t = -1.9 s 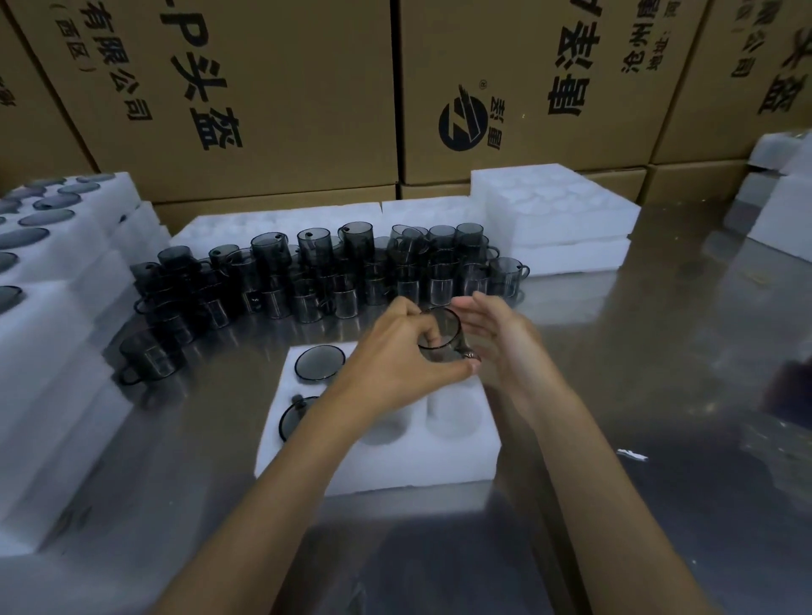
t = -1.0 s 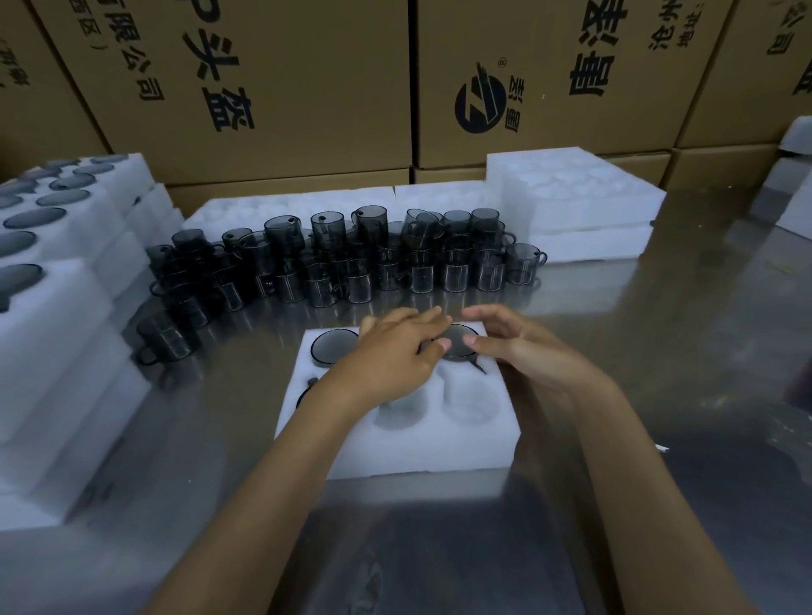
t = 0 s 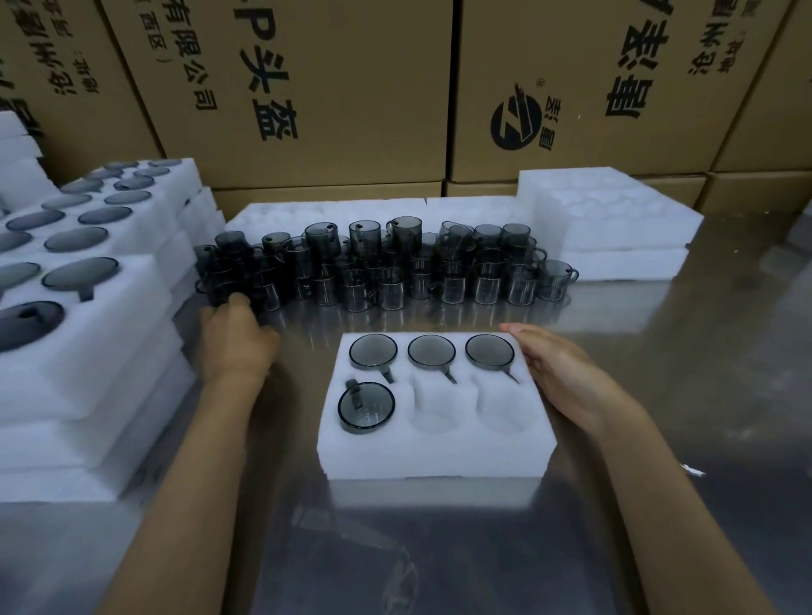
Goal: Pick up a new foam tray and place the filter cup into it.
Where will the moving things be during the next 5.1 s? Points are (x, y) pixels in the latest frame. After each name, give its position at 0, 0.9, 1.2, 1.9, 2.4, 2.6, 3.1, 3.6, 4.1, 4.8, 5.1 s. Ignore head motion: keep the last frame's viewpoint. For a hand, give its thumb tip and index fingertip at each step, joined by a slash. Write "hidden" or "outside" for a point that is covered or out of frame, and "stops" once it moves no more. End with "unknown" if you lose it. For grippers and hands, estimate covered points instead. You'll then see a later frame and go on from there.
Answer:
smoky glass filter cup: (274, 349) (429, 398) (430, 404) (435, 412) (426, 409) (441, 407) stops
smoky glass filter cup: (278, 247) (278, 247) (278, 247) (278, 247) (278, 247) (278, 247) (286, 246) (279, 247) (283, 232) (502, 381) (498, 382)
left hand: (255, 331)/(244, 314) (411, 393)/(418, 381) (412, 404)/(417, 382) (424, 414)/(421, 404) (416, 382)/(419, 337) (374, 323)/(384, 301) (307, 276)/(295, 248) (290, 260)/(277, 240) (280, 235)/(280, 215) (521, 363)/(540, 354) (480, 365)/(497, 347)
right hand: (507, 330)/(495, 327) (464, 364)/(440, 347) (460, 405)/(449, 368) (457, 415)/(457, 397) (440, 407)/(420, 371) (488, 323)/(470, 305) (524, 323)/(501, 332) (526, 319)/(500, 332) (527, 321)/(500, 342) (503, 413)/(497, 357) (495, 429)/(494, 345)

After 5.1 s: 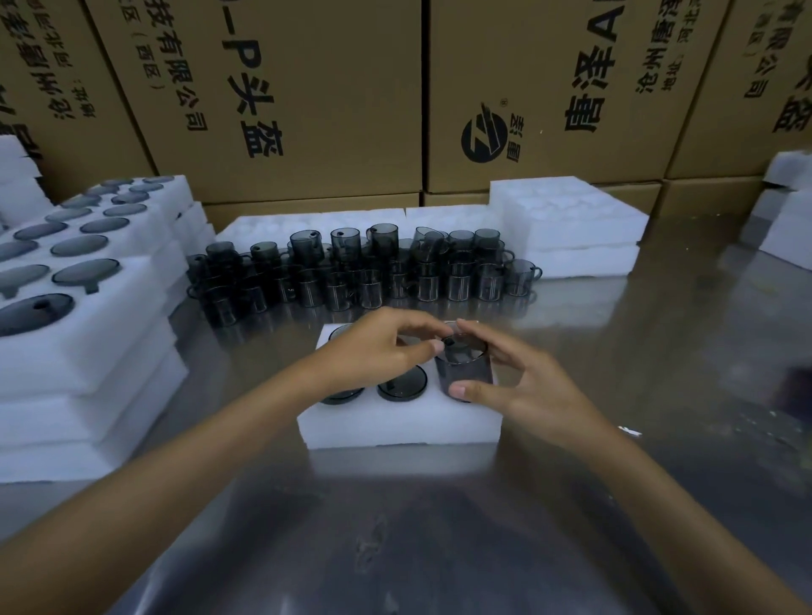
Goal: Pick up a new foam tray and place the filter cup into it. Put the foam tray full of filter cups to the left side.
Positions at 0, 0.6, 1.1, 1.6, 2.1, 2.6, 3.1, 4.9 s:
smoky glass filter cup: (453, 335) (453, 335) (453, 335) (453, 335) (453, 335) (453, 335) (438, 319) hidden
smoky glass filter cup: (402, 383) (402, 383) (402, 383) (402, 383) (402, 383) (402, 383) (386, 372) hidden
smoky glass filter cup: (464, 365) (463, 371) (463, 377) (461, 378) (457, 378) (455, 379) (444, 363) hidden
left hand: (440, 342)/(456, 328) (456, 363)/(464, 327) (451, 379)/(460, 351) (449, 379)/(462, 351) (411, 351)/(418, 336) (412, 353)/(421, 335) (312, 344)/(330, 338) unknown
right hand: (450, 394)/(451, 325) (475, 361)/(460, 324) (471, 388)/(460, 348) (475, 384)/(459, 343) (459, 371)/(454, 354) (454, 375)/(442, 343) (457, 349)/(445, 325) unknown

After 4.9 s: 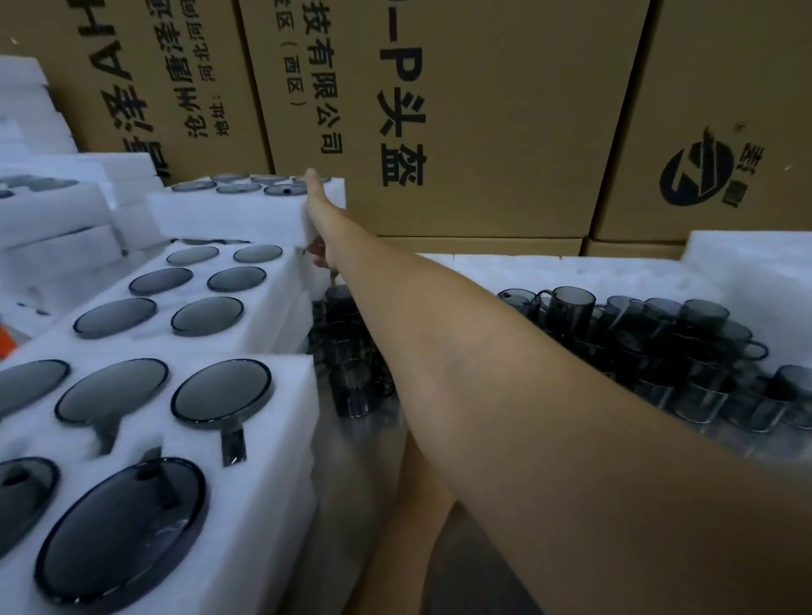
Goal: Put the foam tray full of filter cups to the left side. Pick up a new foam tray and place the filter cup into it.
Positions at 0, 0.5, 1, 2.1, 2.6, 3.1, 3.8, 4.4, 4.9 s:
white foam tray: outside outside outside outside outside (762, 592) outside outside outside
smoky glass filter cup: (690, 343) (690, 343) (690, 343) (690, 343) (690, 343) (656, 328) (742, 441) (725, 532) (689, 522)

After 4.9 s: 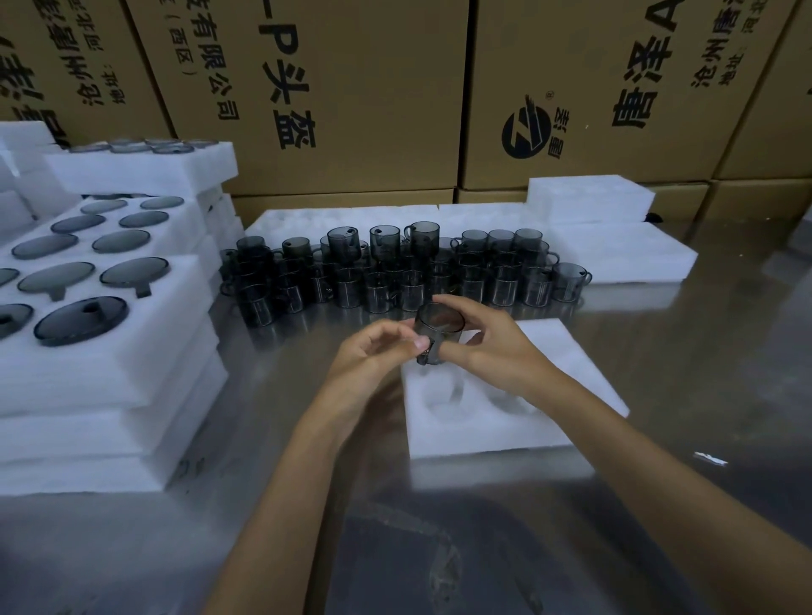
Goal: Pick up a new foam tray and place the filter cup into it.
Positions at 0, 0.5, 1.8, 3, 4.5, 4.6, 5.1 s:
smoky glass filter cup: (439, 332) (441, 334) (435, 351) (425, 340) stops
smoky glass filter cup: (424, 240) (424, 240) (424, 240) (443, 222) (496, 345) (496, 345) (477, 341)
left hand: (426, 345)/(421, 339) (434, 351)/(427, 309) (420, 360)/(432, 328) (424, 320)/(411, 352) (456, 354)/(478, 332) (455, 353)/(477, 333) (366, 333)/(382, 329)
right hand: (428, 347)/(429, 297) (442, 338)/(435, 292) (440, 349)/(434, 315) (433, 229)/(457, 229) (502, 358)/(481, 322) (500, 359)/(479, 324) (414, 248)/(397, 223)

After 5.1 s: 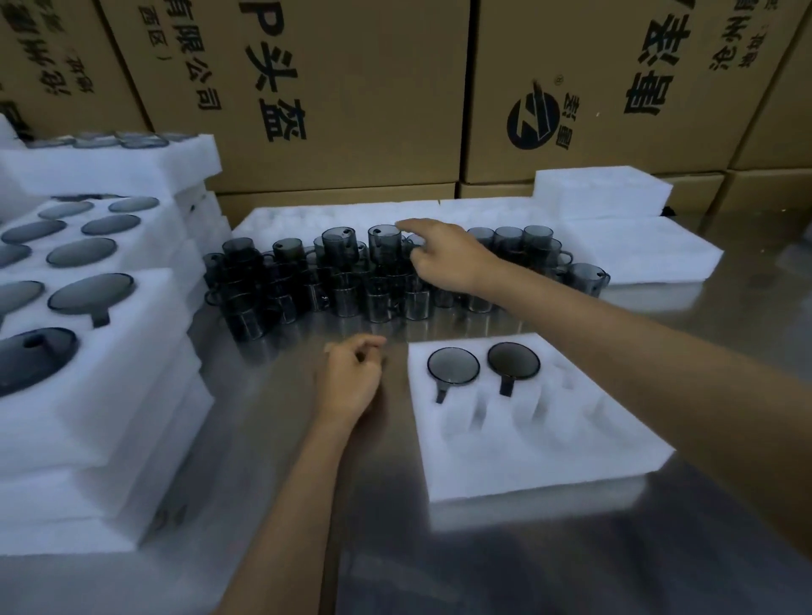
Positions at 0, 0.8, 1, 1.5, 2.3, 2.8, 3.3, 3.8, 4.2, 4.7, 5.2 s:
white foam tray: (527, 413) (527, 413) (532, 415) (495, 433) stops
smoky glass filter cup: (386, 243) (455, 218) (522, 256) (553, 351) (545, 366) stops
smoky glass filter cup: (340, 247) (340, 247) (340, 247) (340, 247) (340, 247) (340, 247) (340, 247) (336, 247) (363, 255) (439, 423) (430, 434)
left hand: (368, 348)/(385, 342) (436, 345)/(453, 336) (439, 363)/(455, 338) (413, 369)/(427, 346) (409, 372)/(428, 348) (411, 368)/(425, 345) (353, 327)/(372, 327) (309, 323)/(333, 312) (319, 307)/(344, 308) (408, 370)/(432, 363) (424, 386)/(417, 412)
right hand: (420, 253)/(401, 224) (441, 237)/(468, 233) (501, 278)/(531, 272) (569, 381)/(523, 314) (543, 386)/(509, 332) (527, 417)/(513, 343) (420, 287)/(411, 258) (349, 259)/(341, 260) (369, 274)/(364, 262) (433, 454)/(447, 392) (423, 464)/(419, 383)

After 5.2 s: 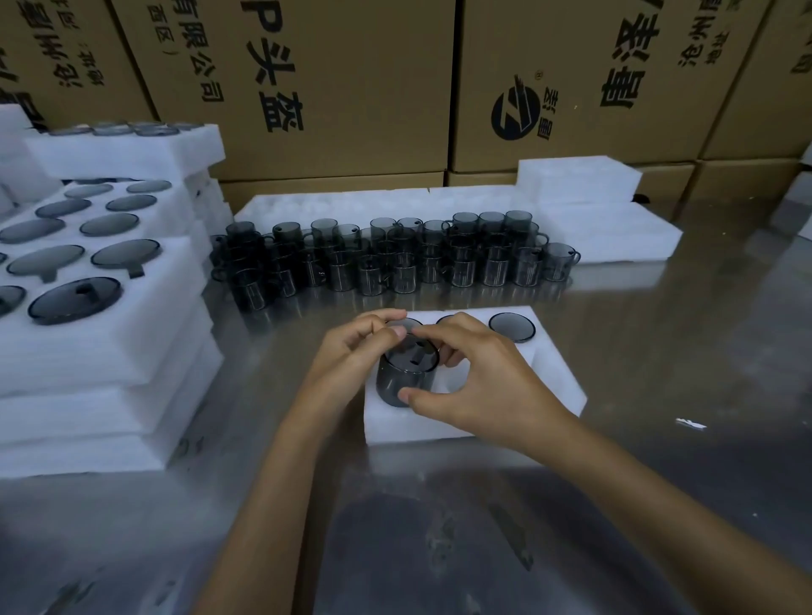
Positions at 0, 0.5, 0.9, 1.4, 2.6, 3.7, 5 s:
smoky glass filter cup: (405, 275) (405, 275) (405, 275) (405, 275) (482, 358) (470, 371) (469, 387)
smoky glass filter cup: (525, 268) (525, 268) (525, 268) (525, 268) (525, 268) (525, 268) (502, 272)
left hand: (404, 332)/(399, 357) (408, 343)/(399, 297) (408, 367)/(371, 309) (354, 326)/(369, 325) (497, 370)/(483, 309) (474, 382)/(472, 337) (412, 306)/(419, 305)
right hand: (401, 392)/(399, 328) (407, 406)/(413, 334) (411, 422)/(412, 347) (426, 273)/(412, 257) (460, 315)/(500, 336) (496, 359)/(473, 338) (493, 272)/(495, 267)

